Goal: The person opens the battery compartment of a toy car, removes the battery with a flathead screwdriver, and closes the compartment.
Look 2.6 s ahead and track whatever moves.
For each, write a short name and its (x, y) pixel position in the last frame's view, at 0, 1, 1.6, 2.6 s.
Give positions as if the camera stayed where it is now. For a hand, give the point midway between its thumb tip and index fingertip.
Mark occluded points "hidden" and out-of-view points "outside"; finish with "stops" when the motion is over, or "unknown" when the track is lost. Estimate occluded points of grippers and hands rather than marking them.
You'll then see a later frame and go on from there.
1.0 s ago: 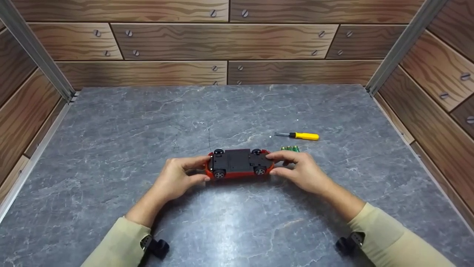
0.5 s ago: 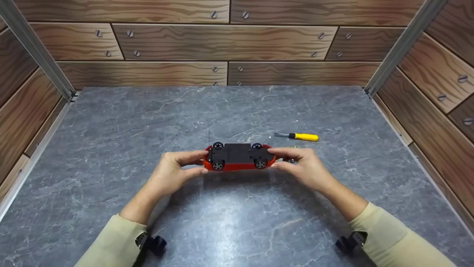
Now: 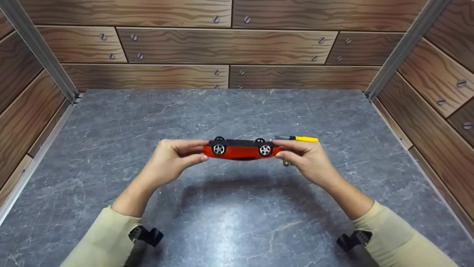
left hand: (217, 154) (218, 142) (220, 150) (220, 150)
right hand: (281, 152) (275, 147) (270, 151) (266, 153)

